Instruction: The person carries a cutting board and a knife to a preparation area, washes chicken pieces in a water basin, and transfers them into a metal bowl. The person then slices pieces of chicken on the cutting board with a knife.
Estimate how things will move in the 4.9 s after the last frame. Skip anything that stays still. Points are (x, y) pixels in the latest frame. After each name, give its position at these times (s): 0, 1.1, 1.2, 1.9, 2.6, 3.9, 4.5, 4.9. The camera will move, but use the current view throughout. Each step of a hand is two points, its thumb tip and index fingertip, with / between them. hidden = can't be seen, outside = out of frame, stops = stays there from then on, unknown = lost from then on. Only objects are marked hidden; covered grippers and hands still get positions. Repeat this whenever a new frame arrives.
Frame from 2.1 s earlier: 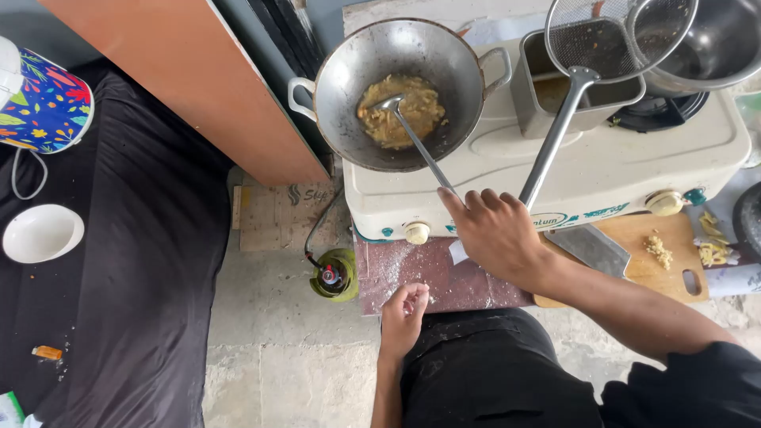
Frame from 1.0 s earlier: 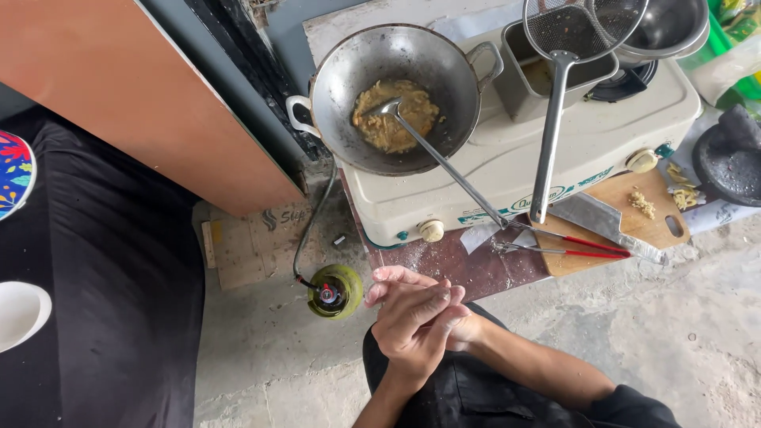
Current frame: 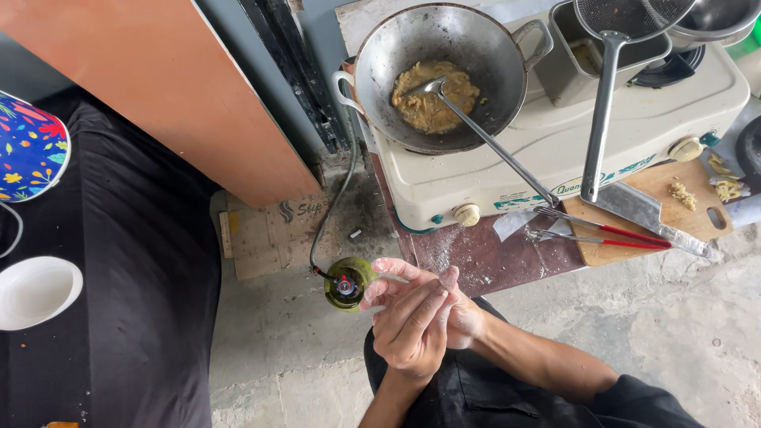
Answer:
left hand: (378, 317)/(366, 307) (454, 291)/(447, 269) (457, 297)/(453, 276) (409, 314)/(399, 285) (449, 306)/(453, 292) (440, 303)/(430, 278) (450, 307)/(449, 286) (434, 295)/(435, 275)
right hand: (452, 270)/(375, 270) (459, 267)/(386, 265) (474, 271)/(390, 267) (469, 293)/(388, 270) (464, 292)/(389, 265) (462, 283)/(390, 262) (459, 288)/(388, 264) (453, 292)/(385, 267)

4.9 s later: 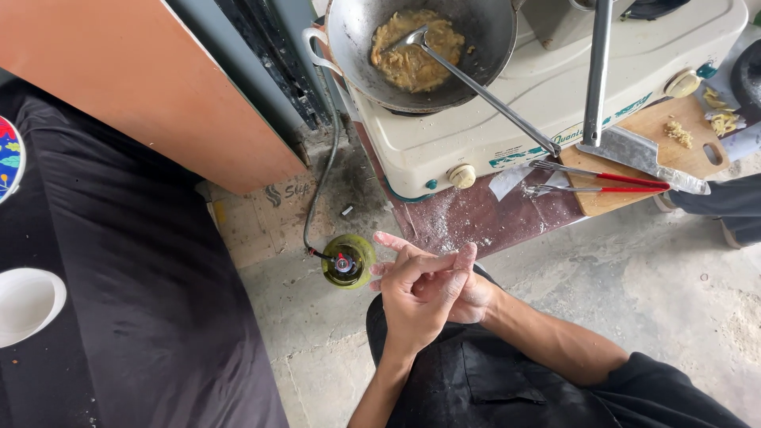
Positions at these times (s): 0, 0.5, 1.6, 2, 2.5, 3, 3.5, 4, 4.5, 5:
left hand: (436, 262)/(435, 241) (398, 303)/(372, 283) (454, 282)/(460, 252) (473, 280)/(468, 260) (476, 270)/(481, 265) (470, 246)/(468, 251) (523, 241)/(524, 225) (530, 225)/(538, 216) (515, 212)/(526, 201) (487, 203)/(494, 192)
right hand: (458, 256)/(383, 238) (428, 276)/(381, 244) (468, 250)/(399, 206) (548, 240)/(409, 209) (516, 276)/(384, 233) (498, 255)/(388, 215) (553, 229)/(419, 198) (616, 169)/(441, 178) (526, 199)/(452, 187) (500, 212)/(489, 197)

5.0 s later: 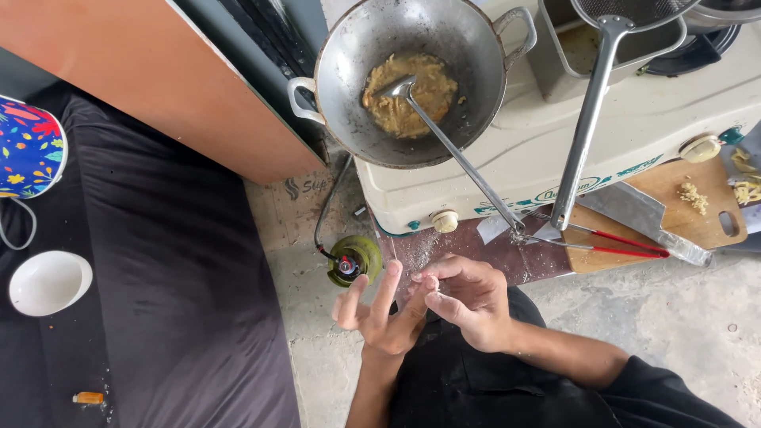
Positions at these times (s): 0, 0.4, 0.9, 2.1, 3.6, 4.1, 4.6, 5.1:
left hand: (426, 285)/(431, 278) (430, 287)/(435, 278) (428, 301)/(426, 300) (427, 293)/(416, 278) (454, 288)/(435, 280) (445, 297)/(432, 286) (447, 299)/(422, 282) (463, 306)/(441, 280)
right hand: (435, 296)/(426, 282) (440, 287)/(433, 285) (442, 291)/(432, 289) (447, 282)/(462, 269) (453, 287)/(471, 282) (442, 294)/(447, 285) (440, 290)/(440, 280) (455, 295)/(463, 290)

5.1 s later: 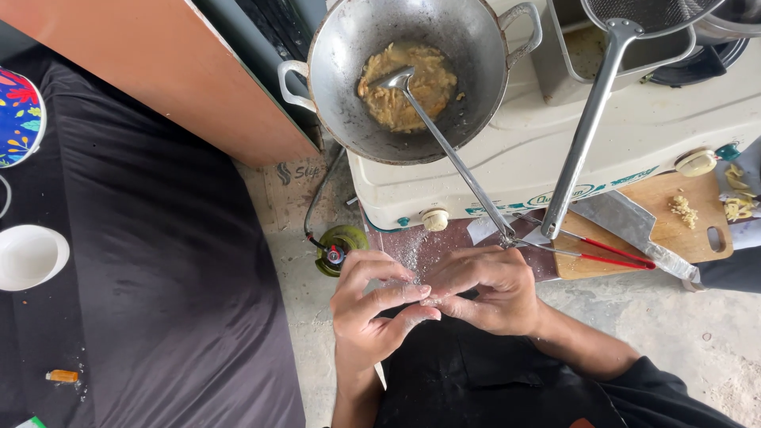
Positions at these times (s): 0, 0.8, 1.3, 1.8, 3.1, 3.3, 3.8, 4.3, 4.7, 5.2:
long metal spatula: (447, 147) (447, 147) (447, 147) (447, 147) (447, 147) (441, 144) (500, 52) (491, 91) (485, 86) (498, 60)
battered fritter: (407, 88) (407, 88) (407, 88) (407, 88) (407, 88) (407, 88) (407, 88) (391, 94) (388, 93) (397, 92)
left hand: (444, 314)/(422, 287) (440, 305)/(414, 286) (436, 305)/(408, 280) (437, 344)/(431, 304) (419, 282)/(408, 277) (414, 284)/(390, 277) (406, 271)/(387, 267) (405, 269)/(395, 264) (407, 265)/(403, 259) (418, 260)/(415, 254)
right hand: (437, 302)/(445, 297) (434, 295)/(438, 288) (425, 294)/(425, 287) (426, 317)/(443, 303) (463, 220)/(471, 220) (478, 215)/(488, 170) (577, 104)/(597, 112) (548, 86)/(547, 102) (559, 94)/(556, 110) (573, 98)/(587, 106)

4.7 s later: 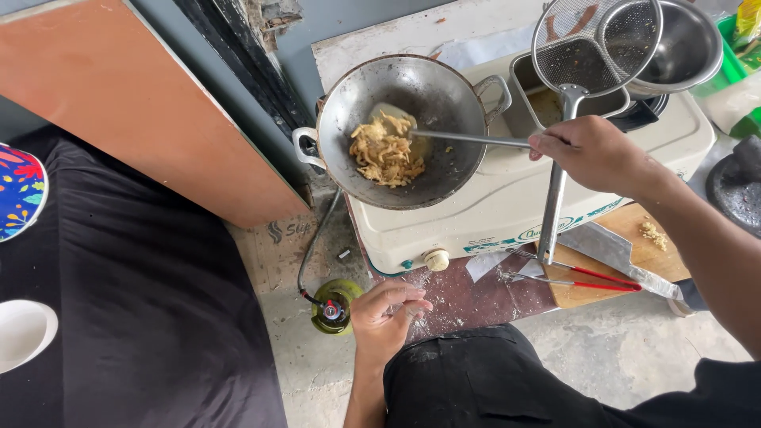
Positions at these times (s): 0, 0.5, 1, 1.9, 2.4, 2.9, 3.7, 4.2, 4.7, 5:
long metal spatula: (471, 139) (481, 118) (490, 111) (486, 157) (436, 187) (420, 187) stops
red-handled tongs: (574, 276) (574, 276) (574, 276) (574, 276) (574, 276) (613, 276) (526, 281) (487, 279) stops
steel cleaver: (615, 256) (615, 256) (615, 256) (615, 256) (615, 256) (615, 256) (625, 262) (699, 262) (717, 244) (706, 257)
left hand: (422, 298)/(419, 293) (429, 295)/(427, 290) (452, 308)/(441, 297) (457, 323)/(456, 317) (474, 339)/(469, 334) (565, 311)/(585, 283) (529, 291)/(531, 273) (557, 291)/(549, 275) (575, 269)/(543, 266) (582, 261)/(556, 270)
right hand: (535, 142)/(533, 154) (548, 143)/(559, 149) (537, 138)/(560, 138) (532, 189)/(550, 202) (463, 262)/(463, 216) (597, 318)/(612, 316) (665, 291)/(664, 278) (712, 299)/(726, 291) (713, 276)/(720, 269) (714, 279)/(722, 275)

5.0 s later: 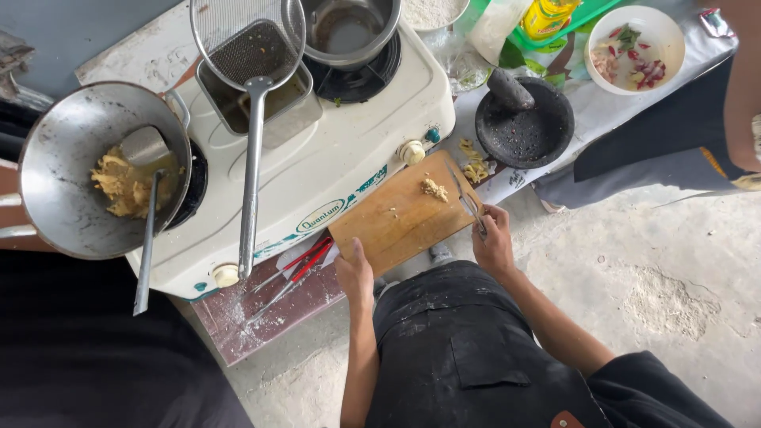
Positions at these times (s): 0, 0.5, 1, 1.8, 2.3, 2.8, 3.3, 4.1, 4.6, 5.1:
steel cleaver: (468, 204) (482, 225) (511, 228) (640, 139) (679, 72) (666, 39) (724, 24) (650, 55) (725, 39) (704, 51)
wooden cutting board: (407, 214) (404, 237) (422, 239) (533, 155) (566, 103) (601, 63) (605, 65) (609, 61) (606, 69) (598, 80)
pile of minced ginger: (434, 189) (437, 208) (457, 212) (570, 120) (599, 64) hidden hidden hidden hidden hidden
left hand: (356, 240)/(350, 250) (348, 267)/(359, 261) (359, 266)/(370, 263) (489, 188)/(473, 178) (536, 138)/(518, 136) (586, 91)/(565, 92) (591, 92)/(567, 93) (595, 87)/(575, 89) (591, 96)/(570, 98) (586, 118)/(564, 114)
right hand: (474, 225)/(479, 220) (484, 240)/(487, 236) (512, 246)/(514, 244) (647, 178)/(649, 178) (700, 121)/(698, 129) (693, 71)/(685, 63) (727, 54)/(720, 53) (689, 83)/(667, 77) (730, 69)/(715, 70) (712, 78)/(711, 70)

